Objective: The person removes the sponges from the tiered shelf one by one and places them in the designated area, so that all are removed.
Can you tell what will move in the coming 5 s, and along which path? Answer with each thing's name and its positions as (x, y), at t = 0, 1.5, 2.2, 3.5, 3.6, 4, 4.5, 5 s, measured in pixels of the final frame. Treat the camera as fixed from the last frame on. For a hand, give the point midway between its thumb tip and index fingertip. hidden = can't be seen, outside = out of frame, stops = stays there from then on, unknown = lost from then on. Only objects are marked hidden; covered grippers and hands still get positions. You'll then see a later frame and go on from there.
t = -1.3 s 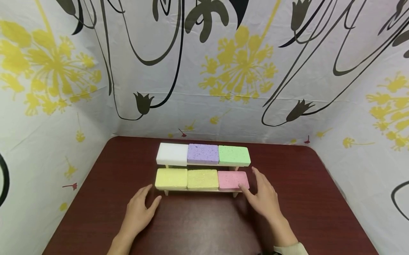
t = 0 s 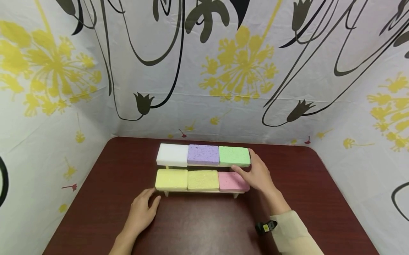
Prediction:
green sponge: (235, 156) (249, 159) (263, 160) (265, 176) stops
right hand: (243, 157) (259, 159) (271, 161) (268, 170) (267, 168) (257, 159) (237, 156) (225, 155)

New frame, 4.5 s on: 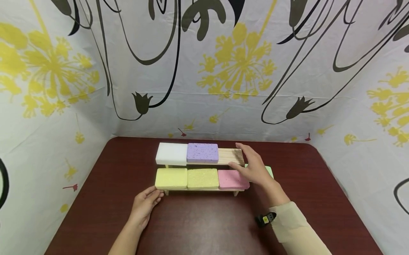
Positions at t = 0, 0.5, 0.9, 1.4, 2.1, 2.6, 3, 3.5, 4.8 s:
purple sponge: (203, 152) (203, 152) (203, 152) (203, 153) (215, 154) (231, 154) (239, 156) (245, 157) (271, 162)
right hand: (236, 154) (224, 153) (219, 153) (214, 152) (225, 154) (242, 155) (250, 157) (257, 158) (282, 164)

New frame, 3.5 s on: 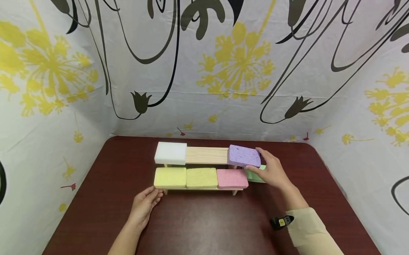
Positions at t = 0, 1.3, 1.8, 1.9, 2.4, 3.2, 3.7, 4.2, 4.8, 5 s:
purple sponge: (244, 156) (269, 162) (279, 167) (281, 167) (289, 170) (287, 176) (282, 170) (279, 170) stops
right hand: (255, 157) (280, 164) (290, 169) (291, 169) (299, 172) (296, 177) (291, 172) (294, 169) (278, 161) (271, 161)

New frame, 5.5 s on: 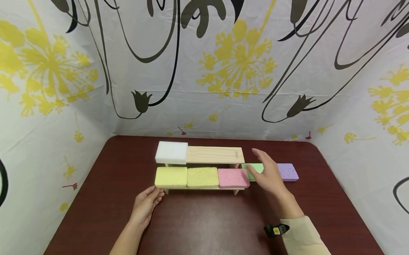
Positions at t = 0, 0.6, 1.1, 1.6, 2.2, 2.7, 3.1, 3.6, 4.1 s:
white sponge: (171, 152) (171, 152) (171, 152) (171, 152) (171, 152) (171, 152) (172, 152) (175, 151) (187, 154)
right hand: (253, 157) (229, 155) (215, 154) (203, 152) (194, 152) (190, 151) (184, 150) (187, 150) (198, 153)

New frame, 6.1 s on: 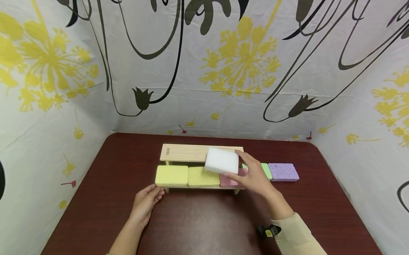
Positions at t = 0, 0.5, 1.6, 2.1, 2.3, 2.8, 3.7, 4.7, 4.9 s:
white sponge: (222, 161) (234, 162) (268, 172) (275, 182) (272, 186) (265, 192) (261, 192) stops
right hand: (234, 163) (247, 165) (278, 174) (284, 183) (282, 186) (274, 191) (268, 182) (252, 177) (249, 177)

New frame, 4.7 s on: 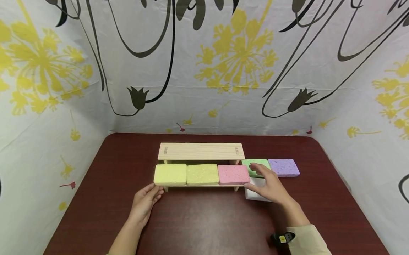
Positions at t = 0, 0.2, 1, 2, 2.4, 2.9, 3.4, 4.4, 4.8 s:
pink sponge: (233, 174) (233, 174) (234, 174) (256, 177) (272, 179) (287, 184) (295, 186) (290, 187) (287, 187)
right hand: (251, 174) (248, 174) (241, 174) (264, 179) (280, 182) (296, 185) (303, 187) (302, 186) (296, 177)

